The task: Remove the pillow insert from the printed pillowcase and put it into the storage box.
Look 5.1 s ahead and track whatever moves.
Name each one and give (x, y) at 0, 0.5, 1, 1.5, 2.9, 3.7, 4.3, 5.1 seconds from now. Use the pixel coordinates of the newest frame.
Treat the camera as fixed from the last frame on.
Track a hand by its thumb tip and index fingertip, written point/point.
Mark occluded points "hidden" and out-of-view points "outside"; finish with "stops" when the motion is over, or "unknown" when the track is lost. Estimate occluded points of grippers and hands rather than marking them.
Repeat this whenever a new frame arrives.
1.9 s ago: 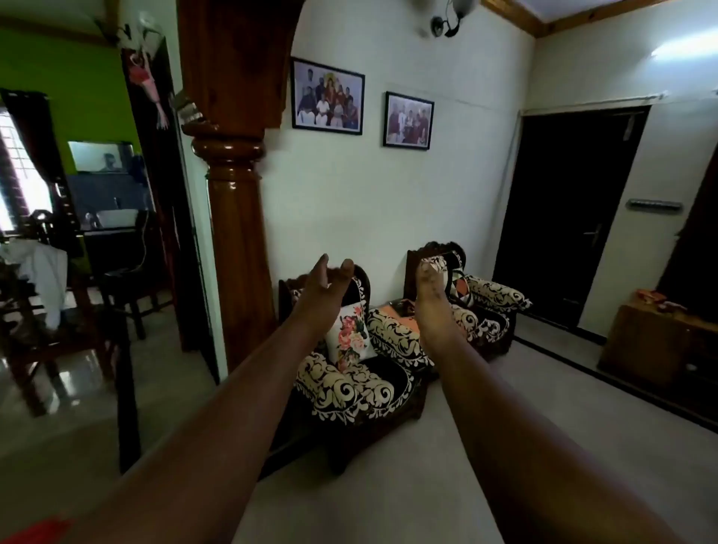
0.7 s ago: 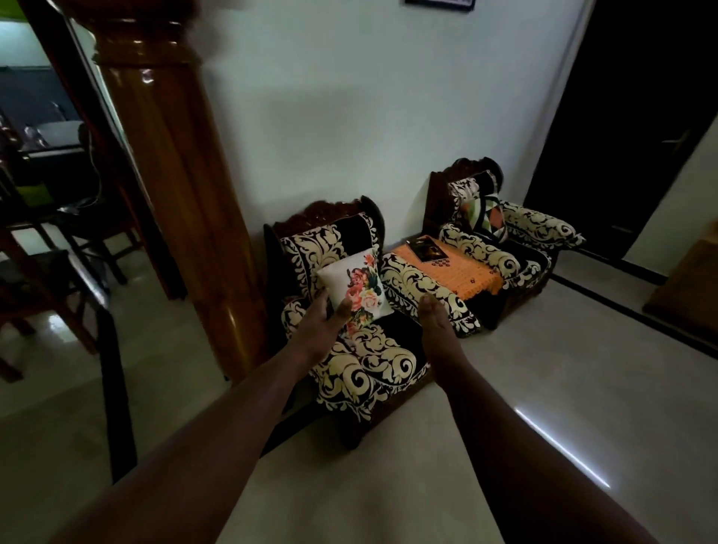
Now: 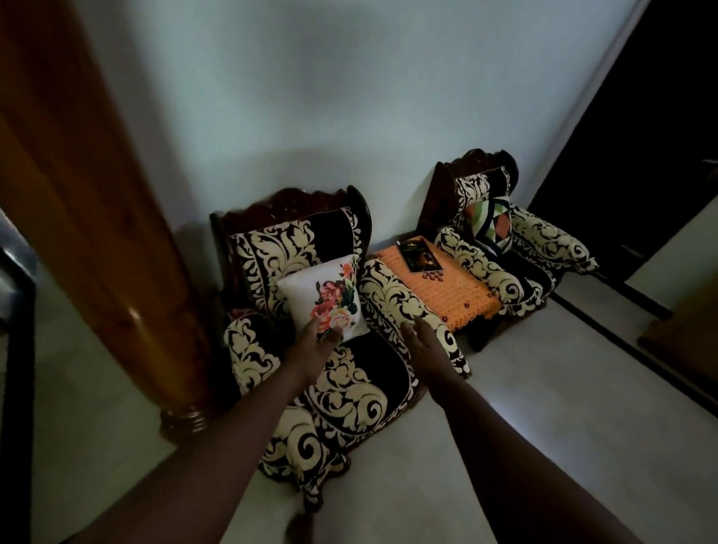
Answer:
white floral pillowcase: (325, 301) (325, 301) (325, 301) (325, 301) (325, 315) (325, 316) (332, 316) (341, 325)
white pillow insert: hidden hidden hidden hidden hidden (327, 282) (310, 293) (311, 300)
left hand: (341, 323)/(327, 318) (344, 268)/(325, 281) (355, 274)/(338, 285) (346, 272)/(343, 290) (361, 281)/(366, 295) (316, 284)/(322, 298) (316, 301)/(310, 312) (311, 329)/(313, 337)
right hand: (402, 318)/(415, 315) (386, 270)/(387, 273) (388, 261)/(390, 270) (366, 269)/(366, 271) (353, 279)/(359, 274) (343, 289)/(335, 281) (327, 287)/(316, 282) (321, 310)/(308, 288)

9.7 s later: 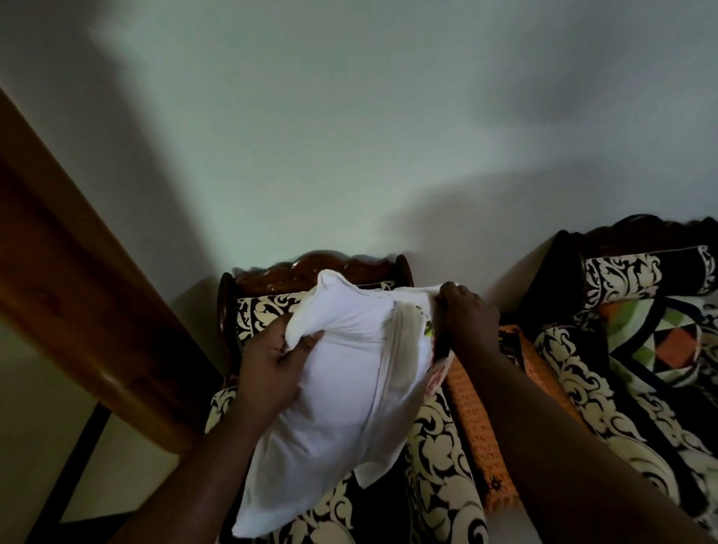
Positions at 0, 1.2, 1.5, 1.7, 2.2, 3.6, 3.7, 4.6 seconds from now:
white floral pillowcase: (408, 365) (371, 342) (373, 357) (365, 370) (371, 380) (376, 437) (369, 428) (310, 469)
white pillow insert: (320, 398) (279, 411) (269, 427) (256, 446) (232, 444) (313, 384) (316, 385) (322, 387)
left hand: (314, 330)/(309, 315) (336, 355)/(300, 332) (337, 355)/(302, 357) (322, 361)/(289, 364) (267, 371)/(239, 386) (313, 354)/(310, 353) (315, 352)/(315, 354) (277, 459)/(277, 463)
right hand: (444, 308)/(444, 298) (374, 299)/(399, 272) (399, 304)/(405, 302) (400, 306)/(402, 313) (397, 306)/(402, 301) (396, 401)/(399, 399) (388, 396)/(393, 395) (308, 432)/(330, 424)

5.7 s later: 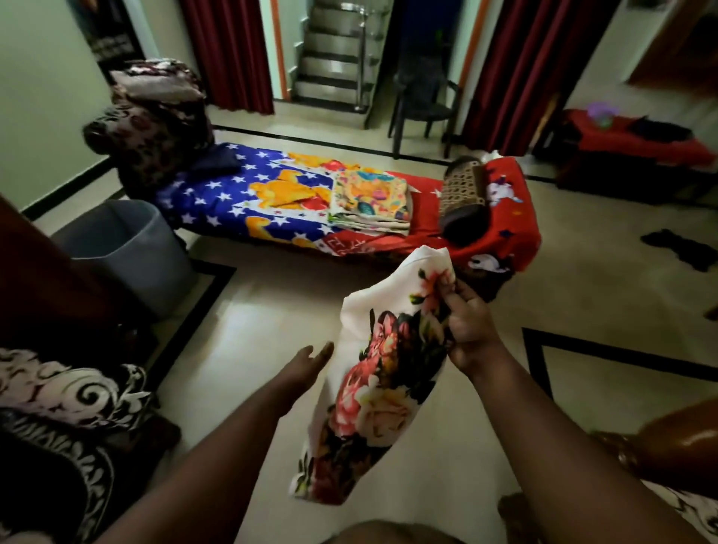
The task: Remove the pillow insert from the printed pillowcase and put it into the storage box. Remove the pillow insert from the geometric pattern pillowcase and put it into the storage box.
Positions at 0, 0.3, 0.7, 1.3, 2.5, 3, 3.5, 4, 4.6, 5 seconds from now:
white floral pillowcase: (376, 376) (341, 335) (277, 281) (184, 218) (110, 117) (94, 166) (72, 167) (72, 175) (91, 180) hidden
left hand: (333, 337)/(313, 348) (314, 331)/(309, 346) (263, 253)/(270, 258) (136, 189)/(155, 203) (75, 89)/(88, 109) (49, 170)/(16, 168) (31, 181)/(27, 189) (79, 177)/(81, 181) (74, 177)/(69, 191) (30, 165)/(24, 189)
right hand: (438, 278)/(426, 274) (394, 233)/(382, 235) (326, 285)/(330, 276) (225, 225)/(244, 238) (145, 151)/(159, 174) (126, 152)/(134, 146) (113, 152)/(112, 155) (90, 173)/(90, 180) (78, 173)/(83, 182) (17, 154)/(17, 172)

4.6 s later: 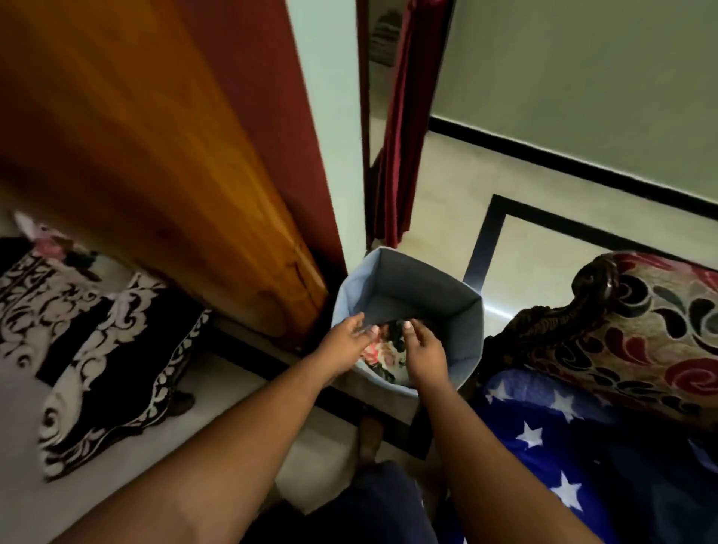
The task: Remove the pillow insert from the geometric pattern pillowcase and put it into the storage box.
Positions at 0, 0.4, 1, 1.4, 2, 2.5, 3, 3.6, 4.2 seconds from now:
left hand: (376, 333)/(363, 319) (101, 418)/(109, 386) unknown
right hand: (405, 326)/(407, 324) (156, 369)/(186, 343) unknown

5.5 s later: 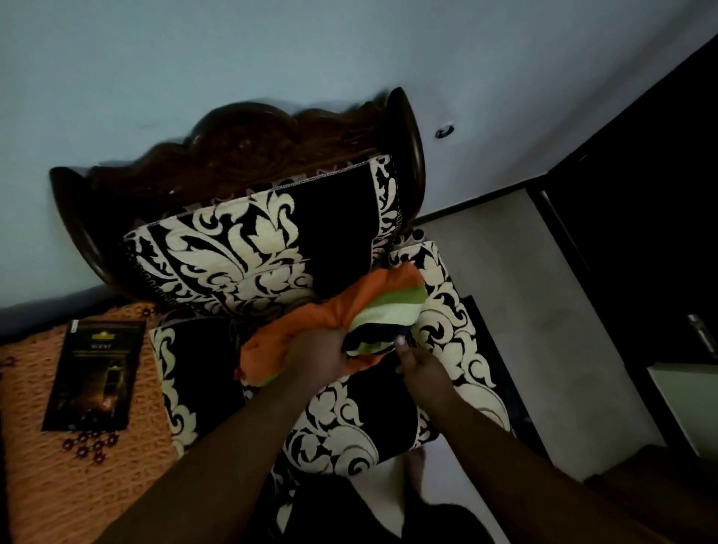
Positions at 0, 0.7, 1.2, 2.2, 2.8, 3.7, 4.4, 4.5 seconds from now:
orange and green geometric pillowcase: (342, 322) (441, 360) (491, 367) (502, 400) (502, 381) (526, 346) (488, 366) (487, 367)
white pillow insert: hidden hidden (519, 418) (545, 382) (547, 336) (549, 333) (600, 384) (620, 395)
left hand: (368, 349)/(354, 333) (483, 331)/(442, 303) (562, 373)/(519, 349) (582, 361)/(540, 334) (549, 354)/(525, 323) (530, 309)/(517, 330) (522, 390)/(505, 387) (485, 365)/(454, 363)
right hand: (398, 331)/(396, 365) (578, 337)/(554, 335) (576, 329)/(597, 312) (586, 281)/(590, 263) (585, 408)/(597, 395) (579, 452)/(591, 423) (597, 375)/(645, 341) (618, 383)/(663, 348)

